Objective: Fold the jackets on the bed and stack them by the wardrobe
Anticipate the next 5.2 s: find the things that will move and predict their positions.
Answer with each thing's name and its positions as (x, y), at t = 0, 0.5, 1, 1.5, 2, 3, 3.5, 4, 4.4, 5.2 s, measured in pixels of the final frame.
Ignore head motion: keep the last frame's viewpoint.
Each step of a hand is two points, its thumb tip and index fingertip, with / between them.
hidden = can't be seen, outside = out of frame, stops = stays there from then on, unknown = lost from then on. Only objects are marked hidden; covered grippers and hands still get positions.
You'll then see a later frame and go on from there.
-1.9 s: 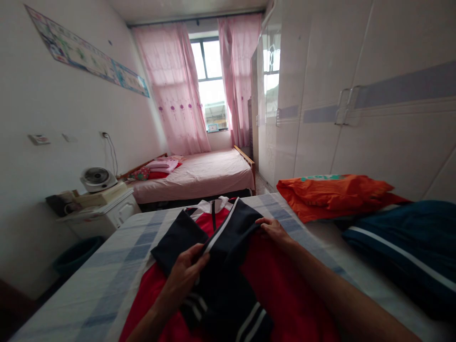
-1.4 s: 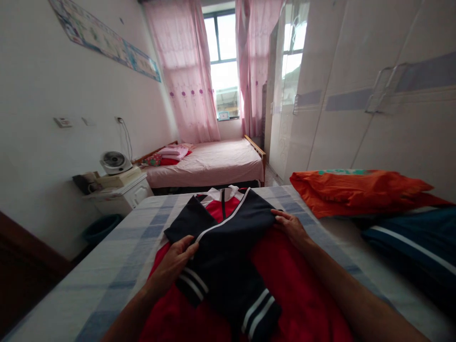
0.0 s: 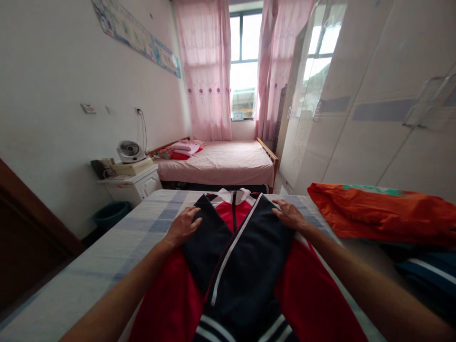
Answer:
red and navy track jacket: (239, 276) (236, 248) (234, 251) outside outside (245, 277) (246, 272) (291, 270) (285, 282) (297, 281)
left hand: (201, 218)/(203, 211) (207, 200)/(205, 197) (202, 188)/(205, 186) outside/(135, 339) (164, 319)/(169, 311) (186, 252)/(191, 249) (194, 242)/(199, 232) (311, 230)/(298, 210) (258, 244)/(264, 237) (302, 295)/(296, 266)
right hand: (273, 208)/(271, 201) (256, 197)/(259, 197) (261, 184)/(260, 182) outside/(351, 334) (313, 274)/(313, 281) (270, 213)/(273, 196) (243, 239)/(247, 221) (314, 231)/(289, 233) (293, 244)/(295, 235) (305, 236)/(307, 214)

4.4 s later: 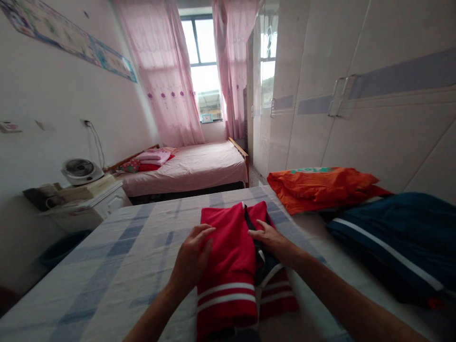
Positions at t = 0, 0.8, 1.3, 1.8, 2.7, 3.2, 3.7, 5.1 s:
red and navy track jacket: (239, 266) (245, 261) (245, 261) (245, 261) (281, 211) (416, 224) (321, 203) (321, 203)
left hand: (213, 239)/(220, 231) (256, 273)/(252, 249) (237, 225)/(238, 215) (239, 240)/(238, 226) (217, 248)/(220, 232) (221, 248)/(225, 239) (223, 246)/(229, 243) (219, 242)/(228, 247)
right hand: (248, 231)/(254, 222) (258, 221)/(259, 202) (244, 219)/(240, 206) (256, 220)/(260, 208) (299, 185)/(297, 176) (428, 232)/(436, 234) outside (214, 260)/(209, 266)

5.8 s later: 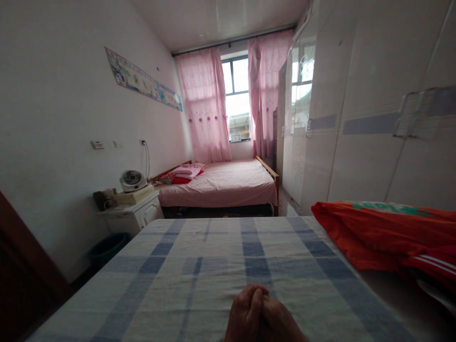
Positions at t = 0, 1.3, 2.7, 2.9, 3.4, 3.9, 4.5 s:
red and navy track jacket: (436, 271) (436, 271) (436, 271) (436, 271) (436, 271) (436, 271) outside
right hand: (253, 315)/(246, 317) (251, 315)/(244, 318) (252, 314)/(245, 319) (252, 313)/(245, 317) (252, 318)/(243, 314) (410, 230)/(393, 220) outside

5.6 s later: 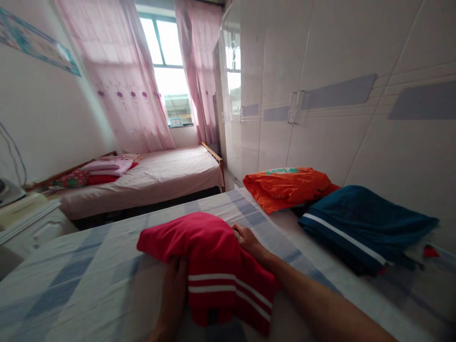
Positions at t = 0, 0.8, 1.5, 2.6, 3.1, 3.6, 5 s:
red and navy track jacket: (207, 261) (75, 322) outside hidden hidden hidden hidden
teal jacket with white stripes: (363, 223) (363, 223) (363, 223) (363, 223) (363, 223) (363, 223) (150, 275)
left hand: (189, 264)/(190, 258) outside (121, 296)/(117, 288) unknown
right hand: (229, 229)/(231, 235) (228, 234)/(228, 241) (227, 237)/(227, 240) (225, 236)/(227, 240) (225, 236)/(226, 239) (232, 231)/(229, 234) (240, 170)/(241, 180)

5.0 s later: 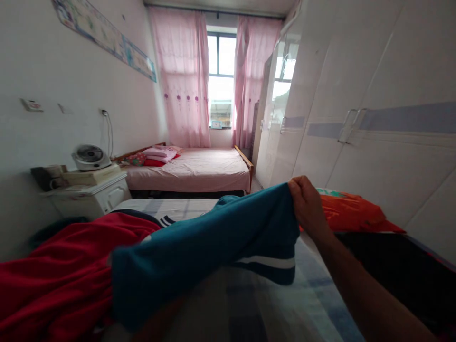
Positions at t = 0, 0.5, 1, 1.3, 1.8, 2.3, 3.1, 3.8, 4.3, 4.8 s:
teal jacket with white stripes: (210, 242) (203, 276) (209, 280) (214, 281) (217, 278) (177, 239) (137, 245) (109, 249) stops
black jacket with red and gray pattern: (403, 276) (403, 276) (403, 276) (403, 276) (403, 276) (403, 276) (403, 276) (403, 276) (403, 276) (417, 288)
right hand: (288, 182)/(285, 190) (272, 219)/(271, 227) (291, 223)/(285, 227) (284, 230)/(280, 234) (283, 230)/(279, 234) (281, 230)/(278, 235) (278, 232)/(277, 234) (278, 232)/(277, 234) (321, 226)/(319, 223) (369, 233)/(367, 238)

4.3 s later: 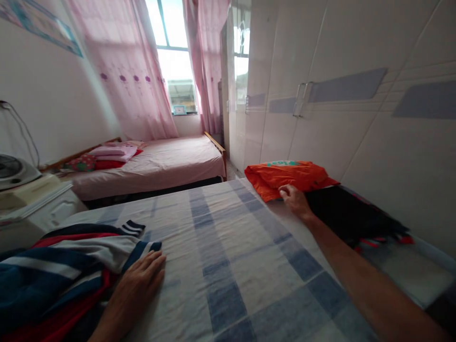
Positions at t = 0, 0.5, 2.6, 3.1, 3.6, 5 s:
black jacket with red and gray pattern: (353, 217) (342, 225) hidden hidden (140, 267) outside
right hand: (282, 195)/(281, 193) (317, 192)/(316, 196) unknown

